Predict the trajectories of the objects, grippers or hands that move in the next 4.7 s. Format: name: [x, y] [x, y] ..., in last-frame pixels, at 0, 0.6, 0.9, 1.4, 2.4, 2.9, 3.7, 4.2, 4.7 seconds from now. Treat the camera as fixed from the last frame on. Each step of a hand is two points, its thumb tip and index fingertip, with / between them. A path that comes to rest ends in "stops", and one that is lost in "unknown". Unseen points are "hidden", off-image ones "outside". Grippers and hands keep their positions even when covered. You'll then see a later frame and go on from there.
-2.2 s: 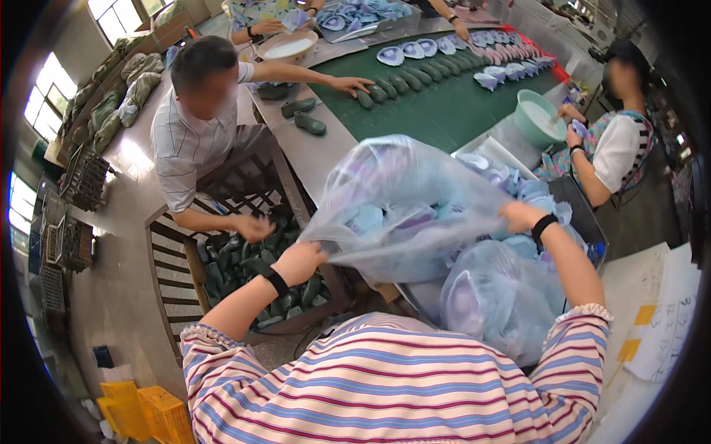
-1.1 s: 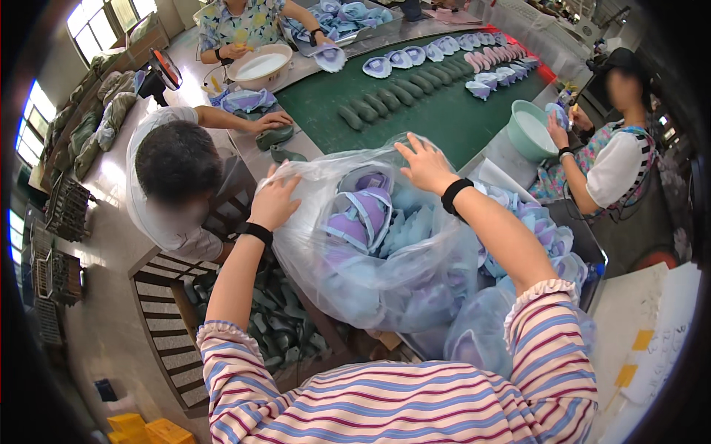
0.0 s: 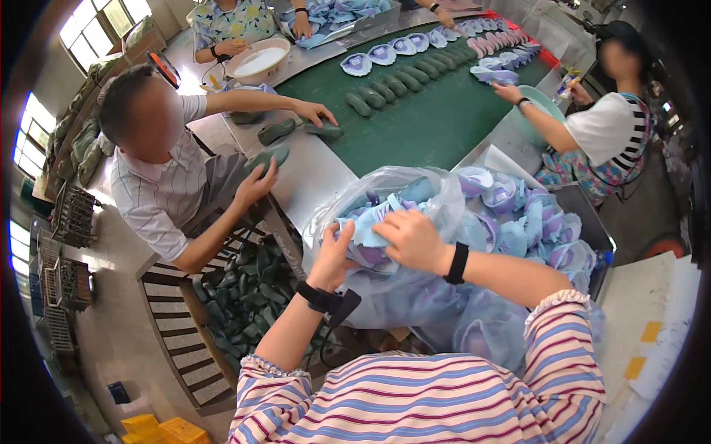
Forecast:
blue and purple shoe upper: hidden [368, 232] [370, 229] [358, 173] [438, 139] [457, 147] [431, 129] stops
blue and purple shoe upper: hidden hidden hidden [421, 208] [473, 208] [467, 172] [459, 136] stops
blue and purple shoe upper: [372, 228] [411, 277] [394, 290] [427, 251] [460, 237] [526, 173] [309, 82] [343, 51] [343, 51]
left hand: [346, 222]/[346, 224] [375, 253]/[371, 236] [381, 252]/[369, 232] [376, 231]/[361, 201] [420, 200]/[429, 179] [462, 122]/[451, 110] [322, 81]/[312, 89] [378, 256]/[385, 210] [381, 239]/[377, 203]
right hand: [392, 243]/[380, 228] [430, 283]/[416, 244] [422, 306]/[401, 290] [465, 250]/[452, 234] [484, 234]/[486, 230] [546, 168]/[542, 162] [456, 234]/[448, 224] [442, 252]/[424, 211] [434, 229]/[401, 216]

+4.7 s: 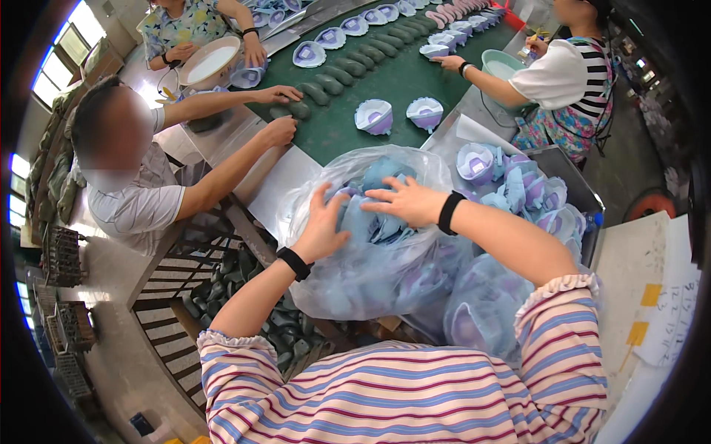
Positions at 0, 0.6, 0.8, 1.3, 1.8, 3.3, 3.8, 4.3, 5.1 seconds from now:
blue and purple shoe upper: [353, 216] [350, 171] [338, 150] [253, 80] stops
blue and purple shoe upper: hidden hidden hidden [366, 181] [362, 174] [354, 176] [358, 164] [387, 169] [402, 110]
blue and purple shoe upper: hidden [412, 182] [418, 191] [412, 217] [410, 203] [410, 225] [462, 233] [483, 174] [561, 182]
left hand: [351, 232]/[341, 194] [346, 204]/[334, 167] [358, 187]/[368, 168] [364, 220]/[366, 192] [367, 199]/[370, 188] [331, 197]/[336, 192] [327, 150]/[333, 126] [403, 146]/[410, 123] [366, 120]/[372, 116]
right hand: [405, 212]/[367, 204] [425, 196]/[418, 172] [426, 199]/[417, 177] [434, 241]/[419, 225] [434, 240]/[428, 219] [434, 255]/[424, 238] [474, 233]/[467, 209] [477, 181]/[467, 148] [529, 112]/[525, 117]

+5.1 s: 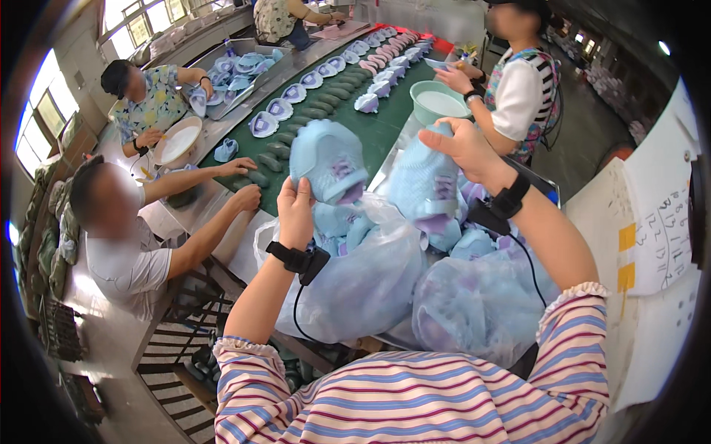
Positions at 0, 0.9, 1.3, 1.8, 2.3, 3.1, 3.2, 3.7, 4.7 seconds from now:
blue and purple shoe upper: [329, 161] [341, 171] [346, 175] [346, 175] [346, 175] [346, 175] [346, 175] [346, 175] hidden
blue and purple shoe upper: [428, 178] [327, 176] [228, 126] [231, 146] [231, 146] [231, 146] [231, 146] hidden hidden
blue and purple shoe upper: hidden hidden hidden hidden hidden [330, 244] [325, 242] [367, 257] [268, 192]
blue and purple shoe upper: hidden hidden hidden [347, 280] [346, 284] [371, 290] [372, 287] [391, 275] hidden
left hand: [305, 175]/[310, 171] [347, 200]/[342, 185] [229, 139]/[223, 145] [331, 334]/[331, 327] [312, 307]/[296, 283] [310, 237]/[317, 235] [302, 234]/[311, 232] [371, 261]/[366, 234] [261, 180]/[243, 174]
right hand: [419, 133]/[425, 137] [345, 193]/[355, 149] [363, 256]/[345, 241] [434, 302]/[399, 267] [337, 275]/[348, 259] [394, 285]/[397, 282] [398, 288]/[400, 284] [405, 274]/[398, 259] [406, 297]/[398, 288]

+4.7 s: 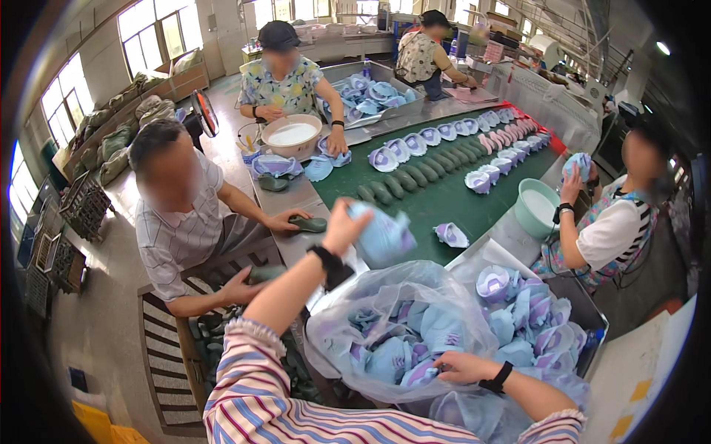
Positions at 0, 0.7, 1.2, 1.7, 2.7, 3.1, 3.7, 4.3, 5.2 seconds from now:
blue and purple shoe upper: [383, 235] [370, 201] stops
blue and purple shoe upper: hidden hidden [379, 332] [380, 343] [469, 301] [472, 293] [498, 308] [477, 277] hidden
bunch of blue and purple shoe uppers: hidden hidden hidden hidden [443, 349] [450, 323] [415, 305] [419, 292] [430, 334]
left hand: [370, 215]/[355, 201] [361, 377]/[371, 359] [305, 339]/[304, 312] [316, 369]/[315, 350] [411, 330]/[423, 304] [442, 370]/[400, 298] [405, 300]/[393, 253] [405, 286]/[398, 245] [414, 298]/[427, 277]
right hand: [440, 376]/[436, 365] [443, 383]/[436, 367] [378, 361]/[371, 340] [386, 332]/[387, 302] [478, 315]/[487, 294] [477, 309]/[491, 301] [504, 317]/[513, 316] [486, 278]/[486, 255] [447, 353]/[436, 310]

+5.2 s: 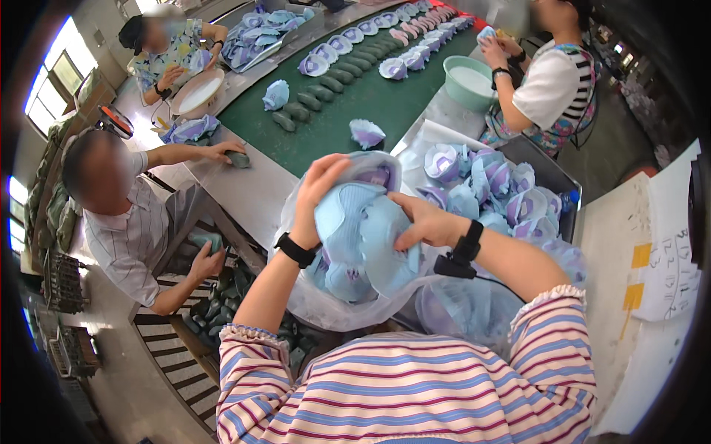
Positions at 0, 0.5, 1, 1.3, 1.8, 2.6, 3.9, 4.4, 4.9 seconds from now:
bunch of blue and purple shoe uppers: [364, 228] [351, 199] [401, 169] [404, 171] [253, 85] [282, 70] stops
blue and purple shoe upper: hidden hidden hidden hidden hidden [359, 260] [340, 207] [376, 189] [287, 218]
blue and purple shoe upper: hidden hidden hidden hidden hidden [398, 275] [417, 212] [414, 213] [423, 163]
left hand: [344, 196]/[346, 169] [321, 199]/[313, 202] [362, 166]/[364, 157] [404, 178]/[403, 165] [297, 102]/[294, 97] [361, 263]/[322, 240] [345, 236]/[329, 222] [364, 223]/[343, 192] [290, 235]/[290, 228]
right hand: [401, 244]/[376, 202] [460, 176]/[441, 156] [428, 178]/[418, 159] [417, 166]/[413, 148] [392, 218]/[386, 213] [402, 301]/[397, 284] [438, 198]/[416, 203] [432, 204]/[412, 191] [427, 188]/[419, 178]

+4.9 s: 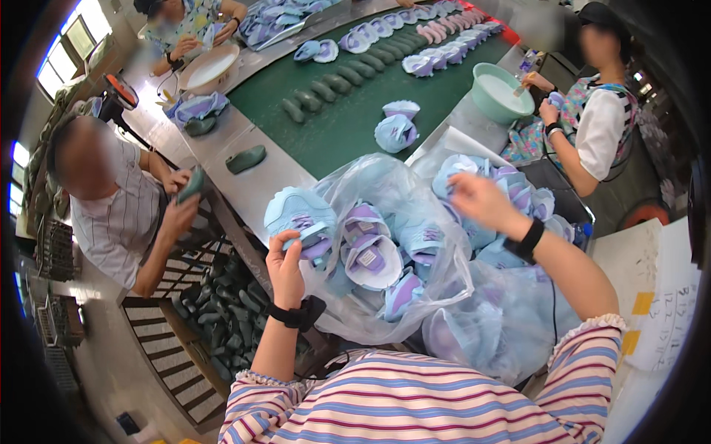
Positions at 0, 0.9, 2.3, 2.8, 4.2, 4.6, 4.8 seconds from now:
blue and purple shoe upper: [300, 222] [320, 177] [272, 75] [292, 79] stops
blue and purple shoe upper: [420, 239] [429, 212] hidden hidden hidden hidden hidden
bunch of blue and purple shoe uppers: hidden hidden hidden hidden [393, 210] [372, 207] [346, 178]
blue and purple shoe upper: hidden hidden hidden hidden [423, 244] [412, 260] [453, 225]
left hand: [301, 241]/[302, 232] [313, 215]/[318, 199] [280, 94]/[272, 78] [366, 291]/[378, 265] [404, 238]/[403, 209] [383, 237]/[366, 207] [347, 197]/[332, 173]
right hand: [459, 208]/[451, 195] [463, 196]/[441, 190] [444, 199]/[438, 190] [439, 243]/[438, 206] [417, 236]/[425, 191] [407, 272]/[426, 189] [451, 238]/[465, 203]

